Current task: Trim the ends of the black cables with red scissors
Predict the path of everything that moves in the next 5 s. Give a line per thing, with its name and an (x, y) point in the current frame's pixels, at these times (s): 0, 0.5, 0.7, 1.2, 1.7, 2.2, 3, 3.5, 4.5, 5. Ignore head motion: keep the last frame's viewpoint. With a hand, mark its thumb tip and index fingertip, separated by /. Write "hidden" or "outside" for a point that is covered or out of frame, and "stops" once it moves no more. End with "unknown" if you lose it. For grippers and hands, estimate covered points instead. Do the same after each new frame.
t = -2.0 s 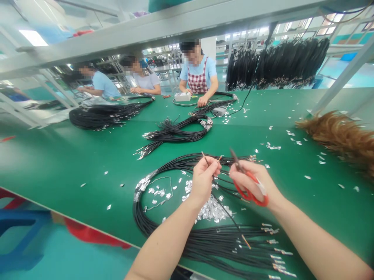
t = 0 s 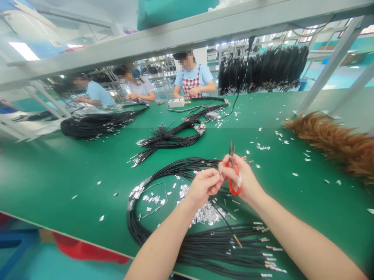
red scissors: (233, 171) (224, 180) (224, 182) (225, 185) (236, 176) (235, 177) (233, 178) (234, 178) (222, 190) (225, 186)
small bunch of black cables: (213, 185) (206, 180) (206, 181) (207, 183) (203, 180) (210, 184) (213, 185) (212, 188) (206, 181) (207, 179)
left hand: (221, 174)/(221, 180) (205, 166)/(204, 173) (207, 168)/(206, 176) (208, 171)/(207, 178) (202, 165)/(201, 172) (216, 175)/(216, 181) (222, 173)/(220, 177) (221, 185)/(220, 188) (209, 168)/(207, 166) (208, 166)/(208, 171)
right hand: (220, 167)/(225, 163) (213, 179)/(218, 173) (212, 180)/(217, 174) (213, 181)/(218, 178) (219, 169)/(222, 165) (219, 172)/(225, 167) (220, 169)/(225, 166) (221, 167)/(228, 166) (211, 182)/(219, 181) (213, 176)/(217, 176)

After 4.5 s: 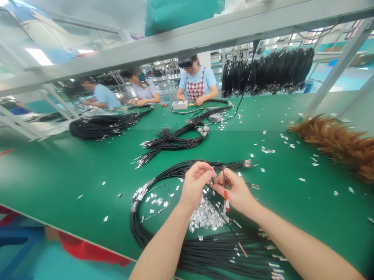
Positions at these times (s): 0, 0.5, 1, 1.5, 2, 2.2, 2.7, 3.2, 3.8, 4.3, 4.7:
red scissors: (226, 194) (230, 191) (233, 198) (233, 197) (229, 199) (232, 195) (307, 216) (317, 227) (307, 212) (305, 210) (308, 208)
large tied bundle of black cables: (136, 219) (136, 219) (136, 219) (136, 219) (136, 219) (136, 219) (136, 219) (141, 211) (139, 215) (139, 215) (137, 223)
small bunch of black cables: (210, 185) (211, 182) (205, 182) (205, 183) (206, 184) (208, 185) (227, 215) hidden hidden hidden hidden
left hand: (213, 172)/(211, 169) (212, 169)/(212, 174) (205, 168)/(207, 173) (205, 168)/(208, 172) (206, 171)/(209, 174) (211, 172)/(213, 174) (224, 217)/(234, 191) (230, 168)/(229, 167) (228, 178)/(226, 167) unknown
right hand: (214, 185)/(223, 185) (217, 180)/(221, 180) (214, 194)/(220, 199) (214, 192)/(220, 200) (214, 188)/(219, 201) (217, 183)/(224, 197) (287, 200)/(290, 208) (292, 209)/(294, 219) (295, 202)/(292, 199) (294, 200)/(292, 197) (293, 200)/(294, 197)

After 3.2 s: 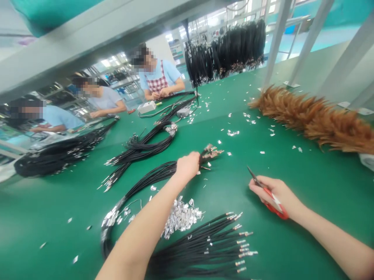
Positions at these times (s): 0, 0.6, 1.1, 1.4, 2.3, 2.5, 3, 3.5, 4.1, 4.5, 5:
red scissors: (269, 195) (262, 184) (261, 182) (262, 180) (262, 181) (258, 183) (251, 187) (199, 162) (177, 171) (182, 167) (180, 173)
large tied bundle of black cables: (108, 237) (105, 243) (105, 243) (108, 250) (110, 228) (103, 230) stops
small bunch of black cables: hidden hidden hidden hidden hidden hidden (201, 197) (171, 184) (161, 187) stops
left hand: (198, 161)/(198, 159) (191, 174)/(188, 163) unknown
right hand: (249, 185)/(253, 193) (251, 177)/(252, 175) (250, 177)/(251, 172) (249, 177)/(253, 172) (249, 176)/(252, 172) (245, 184)/(247, 173) (243, 188)/(242, 176) (185, 168)/(191, 153) (164, 179)/(169, 166) (171, 173)/(175, 160) (167, 178)/(172, 166)

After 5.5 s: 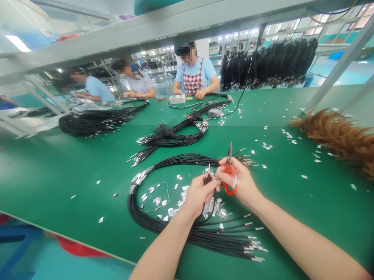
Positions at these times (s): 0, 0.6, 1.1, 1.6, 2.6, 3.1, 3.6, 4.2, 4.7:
red scissors: (230, 172) (230, 173) (229, 173) (229, 176) (235, 177) (236, 194) (237, 195) (231, 191) (231, 201)
small bunch of black cables: (207, 181) (207, 180) (206, 179) (207, 181) (207, 179) (207, 181) (206, 182) (211, 186) (218, 191)
left hand: (218, 180)/(218, 186) (217, 179)/(216, 183) (216, 177)/(214, 182) (218, 180)/(215, 185) (216, 178)/(216, 180) (220, 181)/(215, 182) (219, 182)/(216, 184) (225, 187)/(220, 190) (234, 199)/(227, 199)
right hand: (218, 173)/(222, 164) (217, 173)/(223, 165) (217, 171)/(223, 165) (216, 176)/(220, 173) (222, 175)/(226, 171) (224, 195)/(229, 187) (224, 195)/(230, 189) (229, 194)/(222, 193) (236, 199)/(235, 206)

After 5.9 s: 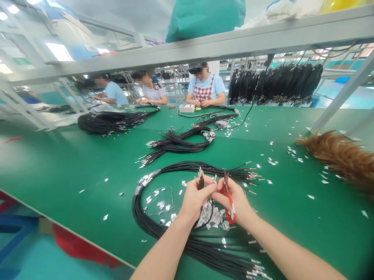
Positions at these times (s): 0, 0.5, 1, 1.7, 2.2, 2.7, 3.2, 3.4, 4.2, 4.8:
red scissors: (228, 199) (226, 201) (226, 204) (239, 208) (242, 210) (242, 212) (226, 203) (223, 203) (235, 213) (247, 230)
small bunch of black cables: (201, 184) (203, 186) (204, 186) (205, 182) (205, 185) (206, 185) (204, 188) (204, 189) (203, 226) (211, 214)
left hand: (217, 185)/(214, 183) (214, 182)/(215, 183) (215, 183)/(214, 183) (214, 182)/(212, 185) (214, 185)/(212, 191) (215, 187)/(211, 192) (217, 189)/(215, 182) (217, 191)/(216, 188) (221, 221)/(223, 230) (224, 213)/(224, 221)
right hand: (210, 194)/(220, 191) (211, 192)/(223, 192) (210, 195)/(223, 194) (223, 203)/(232, 216) (226, 204)/(228, 217) (228, 201)/(228, 219) (217, 205)/(221, 190) (213, 199)/(218, 188) (226, 216)/(226, 223) (242, 228)/(237, 215)

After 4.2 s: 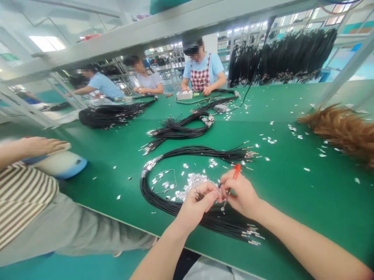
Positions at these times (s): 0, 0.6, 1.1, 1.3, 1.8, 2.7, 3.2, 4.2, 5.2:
red scissors: (231, 185) (243, 198) (243, 195) (243, 193) (256, 176) (235, 186) (235, 181) (228, 180) (223, 176)
small bunch of black cables: (202, 196) (209, 187) (209, 187) (209, 185) (203, 183) (217, 187) (218, 179) (204, 172) (200, 171)
left hand: (217, 191)/(219, 198) (221, 185)/(221, 192) (221, 184)/(220, 190) (221, 181)/(221, 188) (218, 182)/(216, 187) (231, 190)/(228, 189) (228, 179)/(226, 182) (211, 173)/(211, 179) (207, 172)/(207, 178)
right hand: (223, 188)/(223, 194) (238, 197)/(234, 188) (239, 192)/(237, 186) (240, 187)/(239, 181) (251, 171)/(250, 169) (239, 185)/(227, 184) (232, 176)/(229, 174) (222, 178)/(224, 176) (217, 171)/(221, 172)

